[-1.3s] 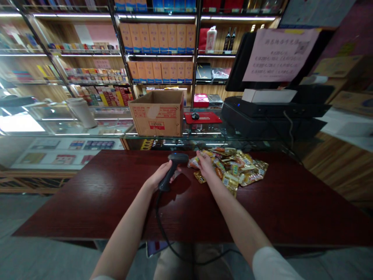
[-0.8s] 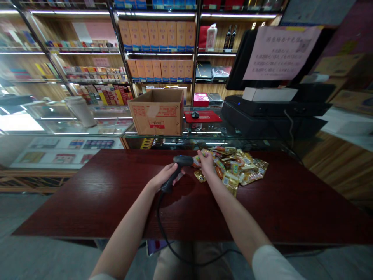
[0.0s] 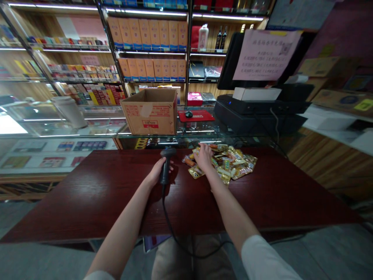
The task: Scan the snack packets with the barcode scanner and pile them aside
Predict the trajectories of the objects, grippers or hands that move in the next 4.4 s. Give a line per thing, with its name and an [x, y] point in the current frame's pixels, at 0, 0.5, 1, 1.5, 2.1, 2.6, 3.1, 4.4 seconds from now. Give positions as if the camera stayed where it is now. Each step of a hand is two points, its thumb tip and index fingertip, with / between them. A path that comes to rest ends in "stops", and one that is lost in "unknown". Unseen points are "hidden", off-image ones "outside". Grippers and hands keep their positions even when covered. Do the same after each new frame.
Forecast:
black barcode scanner: [166, 163] [198, 166] [227, 173] [225, 174] [225, 176] [220, 180] [221, 181] [223, 179]
small green and clear snack packet: hidden hidden [190, 164] [188, 159] [188, 161] [186, 160] [188, 163] [145, 173]
left hand: [167, 156]/[171, 162] [188, 162]/[187, 161] [204, 173]/[197, 167] [193, 159]/[187, 158] [192, 160]/[188, 160] [189, 160]/[186, 159] [189, 161]/[186, 160] [192, 164]/[192, 161]
right hand: [193, 153]/[195, 147] [195, 171]/[195, 166] [221, 169]/[219, 170] [221, 171]/[218, 175] [221, 172]/[217, 175] [216, 180]/[212, 180] [216, 180]/[212, 180] [218, 176]/[217, 178]

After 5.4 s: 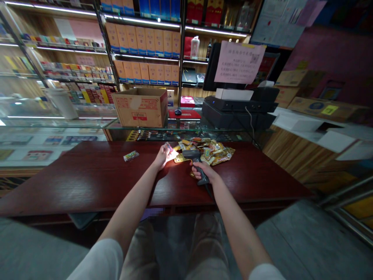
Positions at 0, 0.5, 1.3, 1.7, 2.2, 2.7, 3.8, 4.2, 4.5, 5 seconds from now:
black barcode scanner: [198, 164] [199, 163] [204, 160] stops
orange snack in clear wrapper: [171, 153] [157, 143] [133, 149] stops
gold foil snack packet: [180, 158] [180, 158] [180, 158] [179, 158] [172, 147] [170, 146] [125, 150] stops
yellow snack in clear wrapper: hidden [175, 148] [175, 148] [175, 148] hidden hidden [173, 146] [167, 143] [170, 145] [173, 147]
left hand: [170, 145]/[169, 148] [155, 149]/[156, 143] [180, 160]/[177, 155] [175, 163]/[171, 156] [171, 152]/[168, 149] [166, 151]/[165, 146] [173, 150]/[170, 145] [165, 143]/[169, 145] [167, 144]/[171, 146] [172, 145]/[175, 147]
right hand: [192, 164]/[191, 164] [194, 162]/[193, 162] [198, 157]/[199, 158] stops

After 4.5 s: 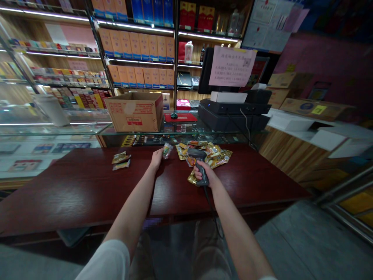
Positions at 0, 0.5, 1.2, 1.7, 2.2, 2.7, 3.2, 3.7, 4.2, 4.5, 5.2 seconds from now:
black barcode scanner: [200, 164] [199, 164] [200, 164] [204, 160] [210, 160] [210, 158] [208, 161] [208, 161] [212, 158] [211, 160] [210, 161]
yellow snack in clear wrapper: [167, 150] [169, 152] [171, 154] [152, 154] [138, 163] stops
gold foil snack packet: [181, 152] [181, 152] [181, 152] [181, 152] [181, 152] [181, 151] [177, 149] [178, 150] [162, 153] [148, 162] [148, 162]
left hand: [164, 149]/[168, 151] [168, 150]/[171, 151] [169, 152]/[173, 153] [152, 156]/[153, 152] [173, 155]/[169, 156] [183, 152]/[179, 151] [173, 149]/[174, 148] [176, 152]/[174, 147] [161, 154]/[160, 147] [158, 161]/[152, 157] [179, 156]/[177, 149]
right hand: [196, 161]/[195, 165] [194, 162]/[194, 165] [194, 162]/[196, 164] [199, 157]/[198, 158] [206, 158]/[205, 160] [208, 157]/[205, 158] [205, 160]/[201, 160] [204, 161]/[202, 161] [208, 158]/[207, 159] [207, 159]/[205, 160] [206, 159]/[203, 160]

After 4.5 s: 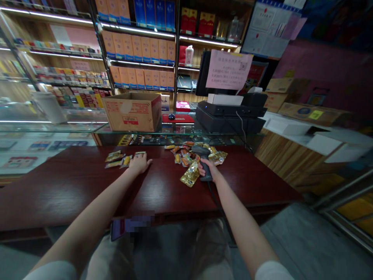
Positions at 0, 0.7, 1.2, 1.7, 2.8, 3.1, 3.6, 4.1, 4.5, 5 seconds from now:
orange snack in clear wrapper: hidden [177, 162] [174, 163] [162, 159] [166, 162] [165, 158] [150, 157] [134, 157] stops
left hand: [152, 160]/[147, 157] [174, 156]/[172, 149] [171, 158]/[172, 158] [159, 151]/[160, 151] [164, 148]/[170, 156] [167, 151]/[166, 155] [159, 156]/[154, 156] [173, 162]/[173, 156] [173, 156]/[173, 157] [176, 160]/[173, 156]
right hand: [200, 159]/[199, 160] [200, 159]/[197, 161] [198, 161]/[199, 163] [199, 160]/[198, 165] [195, 163]/[195, 167] [197, 160]/[200, 167] [199, 159]/[200, 165] [198, 160]/[197, 166] stops

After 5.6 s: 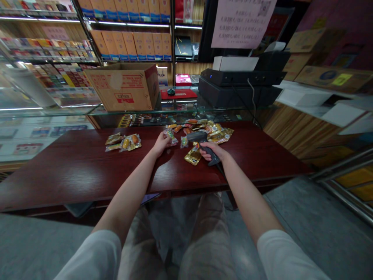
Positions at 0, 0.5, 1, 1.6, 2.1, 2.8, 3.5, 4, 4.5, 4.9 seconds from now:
black barcode scanner: [204, 145] [206, 143] [205, 142] [206, 141] [209, 138] [210, 138] [205, 143] [205, 142] [206, 141] [208, 140]
small green and clear snack packet: [112, 147] [112, 147] [112, 147] [112, 147] [112, 147] [112, 147] [112, 147] [112, 147] [100, 150] [99, 151]
gold foil snack packet: [113, 138] [113, 138] [113, 138] [113, 138] [113, 138] [113, 138] [113, 138] [113, 138] [107, 139] [103, 138]
yellow snack in clear wrapper: [125, 143] [125, 143] [125, 143] [125, 143] [125, 143] [125, 143] [125, 143] [125, 143] [113, 147] [113, 147]
yellow snack in clear wrapper: [171, 137] [131, 130] [147, 131] stops
small green and clear snack packet: [184, 142] [184, 142] [182, 139] [175, 136] [149, 136] [147, 139] [147, 139] [142, 139] [137, 139] [138, 140]
yellow snack in clear wrapper: [171, 126] [171, 126] [171, 126] [171, 126] [171, 126] [173, 125] [167, 133] [162, 130] [146, 133] [133, 135]
left hand: [174, 137]/[171, 133] [146, 135]/[141, 124] [182, 145]/[183, 142] [175, 143]/[175, 131] [151, 138]/[149, 134] [171, 127]/[171, 130] [170, 136]/[169, 136] [162, 134]/[161, 128] [140, 138]/[136, 135] [180, 129]/[172, 127]
right hand: [199, 144]/[201, 148] [201, 142]/[202, 145] [201, 142]/[200, 145] [202, 141]/[202, 143] [205, 138]/[205, 140] [205, 135]/[205, 139] [200, 142]/[199, 144] [201, 141]/[199, 144] [201, 140]/[200, 143] [203, 137]/[203, 140]

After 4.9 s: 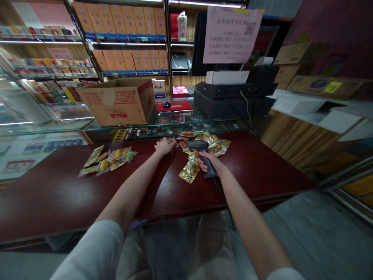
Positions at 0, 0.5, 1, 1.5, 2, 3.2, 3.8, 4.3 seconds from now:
orange snack in clear wrapper: [172, 142] [164, 146] [159, 151] [164, 153] [140, 154] [130, 158] stops
orange snack in clear wrapper: [183, 144] [183, 144] [183, 144] [183, 144] [183, 144] [182, 145] [178, 148] [162, 155]
left hand: [175, 142]/[168, 140] [165, 142]/[168, 144] [157, 145]/[163, 144] [164, 147]/[167, 149] [141, 154]/[142, 153] [178, 147]/[181, 141] [177, 153]/[177, 148] [164, 159]/[160, 151]

